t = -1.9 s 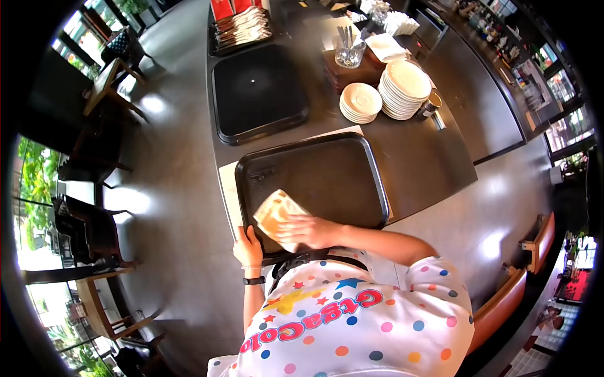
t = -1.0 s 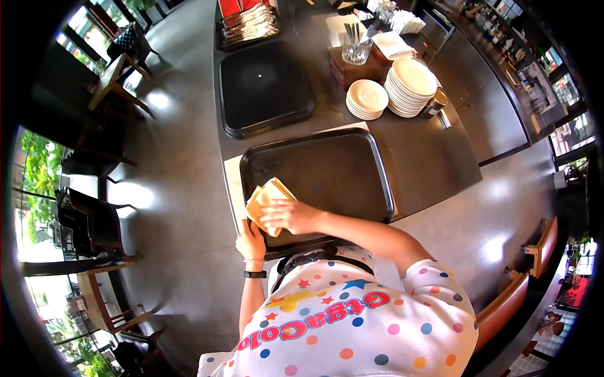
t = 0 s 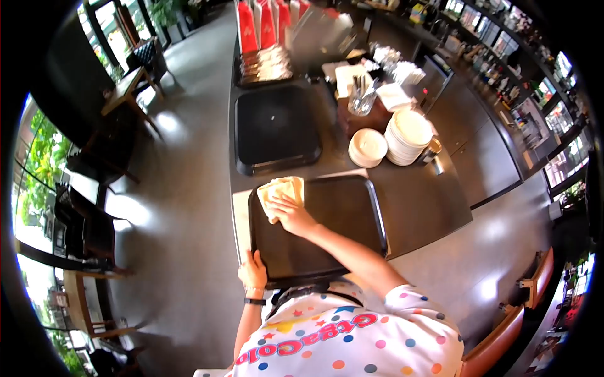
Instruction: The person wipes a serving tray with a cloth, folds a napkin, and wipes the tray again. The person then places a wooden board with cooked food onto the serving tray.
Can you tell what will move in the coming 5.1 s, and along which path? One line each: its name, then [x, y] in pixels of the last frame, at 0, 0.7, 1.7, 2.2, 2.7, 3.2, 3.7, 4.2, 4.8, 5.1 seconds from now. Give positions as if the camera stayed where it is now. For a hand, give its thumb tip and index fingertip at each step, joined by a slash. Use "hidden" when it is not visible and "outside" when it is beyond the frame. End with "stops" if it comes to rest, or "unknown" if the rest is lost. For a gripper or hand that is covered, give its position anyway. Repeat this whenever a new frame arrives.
pale yellow cloth: [281, 197] [336, 232] [421, 207] stops
left hand: [256, 251]/[252, 254] [256, 250]/[251, 255] [256, 251]/[252, 255] [255, 253]/[243, 258] [310, 237]/[285, 217] [313, 240]/[288, 219] [294, 252]/[266, 228] [272, 273]/[243, 255] [274, 273]/[245, 256] [278, 276]/[245, 256]
right hand: [279, 214]/[269, 208] [350, 254]/[336, 252] [388, 221]/[391, 217] [371, 219]/[377, 213] [335, 237]/[340, 215] [337, 237]/[342, 215] [355, 237]/[361, 219] [382, 240]/[385, 236] [381, 238]/[383, 232] [380, 235]/[382, 230]

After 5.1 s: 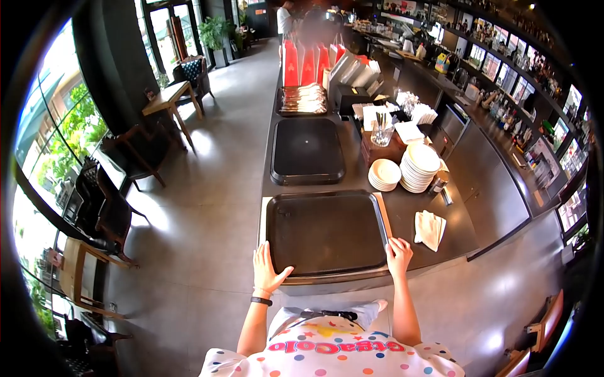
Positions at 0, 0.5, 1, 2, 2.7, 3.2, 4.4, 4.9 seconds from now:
left hand: [292, 267]/[266, 243] [286, 264]/[263, 243] [271, 256]/[258, 242] [271, 256]/[266, 247] [271, 258]/[267, 247] [270, 258]/[267, 248] [269, 260]/[267, 254] [268, 260]/[266, 257]
right hand: [389, 245]/[391, 241] [389, 246]/[397, 237] [398, 243]/[402, 238] [397, 245]/[398, 244] [396, 246]/[398, 244] [396, 246]/[398, 244] [397, 247]/[398, 245] [411, 245]/[411, 241]

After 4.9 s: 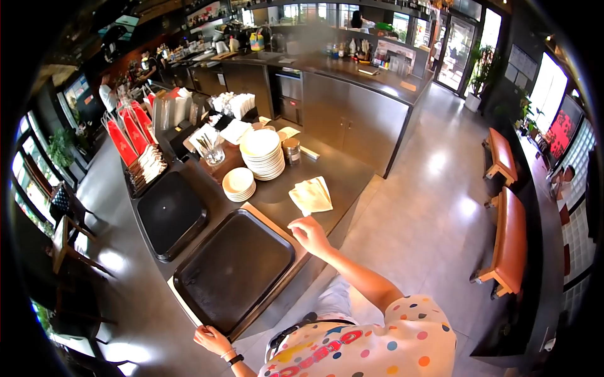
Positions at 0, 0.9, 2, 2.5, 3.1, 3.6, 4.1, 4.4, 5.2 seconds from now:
pale yellow cloth: [311, 195] [311, 195] [311, 195] [311, 195] [311, 195] [311, 195] [311, 195] [310, 197] [310, 227]
right hand: [294, 230]/[292, 227] outside outside [424, 364]/[445, 361] [286, 248]/[288, 239] [289, 248]/[291, 242] [288, 243]/[292, 242] [297, 218]/[301, 204] [302, 254]/[303, 234]

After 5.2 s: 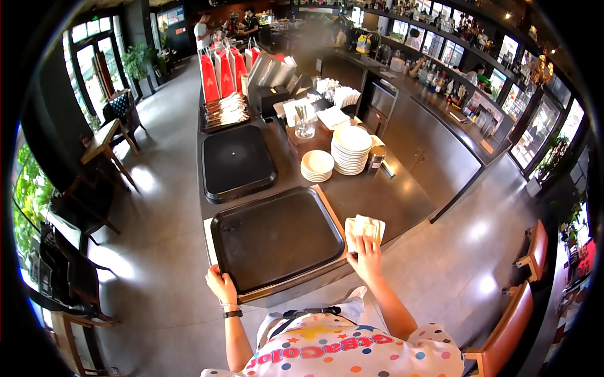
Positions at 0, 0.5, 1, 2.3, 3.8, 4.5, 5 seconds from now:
pale yellow cloth: [364, 233] [363, 236] [379, 210] [399, 212] [384, 213] [383, 216] [381, 217]
left hand: [223, 275]/[217, 267] [223, 275]/[218, 266] [223, 275]/[218, 266] [382, 219]/[382, 215] [365, 213]/[368, 211] [362, 218]/[356, 224] [363, 227]/[357, 220]
right hand: [351, 253]/[361, 236] [368, 247]/[366, 238] [387, 196]/[387, 194] [415, 181]/[413, 178] [411, 206]/[415, 206] [410, 202]/[414, 199] [407, 199]/[409, 196]

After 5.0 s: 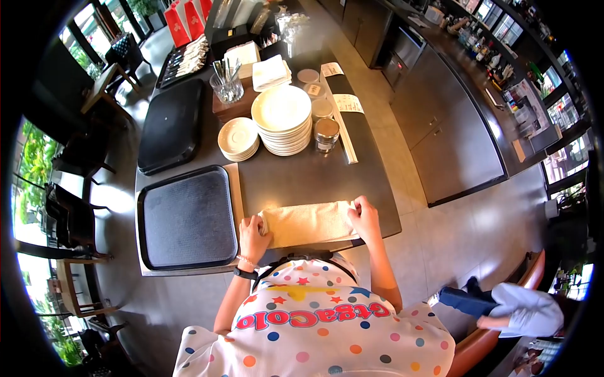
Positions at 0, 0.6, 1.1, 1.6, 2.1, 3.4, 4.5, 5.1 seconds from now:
pale yellow cloth: [308, 223] [310, 225] [305, 212] [303, 212] [301, 212] [300, 212] [329, 221] [321, 223]
left hand: [269, 235]/[262, 226] [271, 219]/[262, 225] [254, 205]/[254, 208] [257, 210]/[252, 214] [254, 200]/[249, 199] [258, 203]/[252, 200] [327, 208]/[330, 197] [308, 211]/[309, 199]
right hand: [351, 210]/[356, 206] [352, 215]/[356, 214] [354, 205]/[353, 204] [346, 218]/[352, 214] [342, 225]/[344, 225] [339, 223]/[342, 227] [341, 214]/[345, 217] [339, 209]/[343, 206]

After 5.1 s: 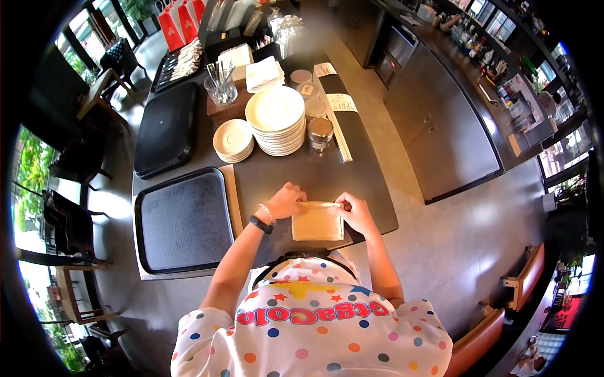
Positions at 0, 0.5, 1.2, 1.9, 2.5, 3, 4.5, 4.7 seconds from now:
pale yellow cloth: [317, 221] [314, 199] [303, 212] [292, 205] [290, 187] stops
left hand: [304, 210]/[305, 198] [285, 206]/[292, 200] [314, 220]/[314, 192] [298, 191]/[301, 167] [298, 222]/[289, 196] [151, 250]/[138, 243] [127, 255]/[131, 245] [124, 248]/[129, 237]
right hand: [335, 208]/[339, 205] [329, 222]/[327, 219] [303, 224]/[303, 220] [289, 195]/[295, 172] [296, 219]/[301, 196] [300, 249]/[305, 234] [248, 310]/[248, 307] [259, 310]/[256, 308]

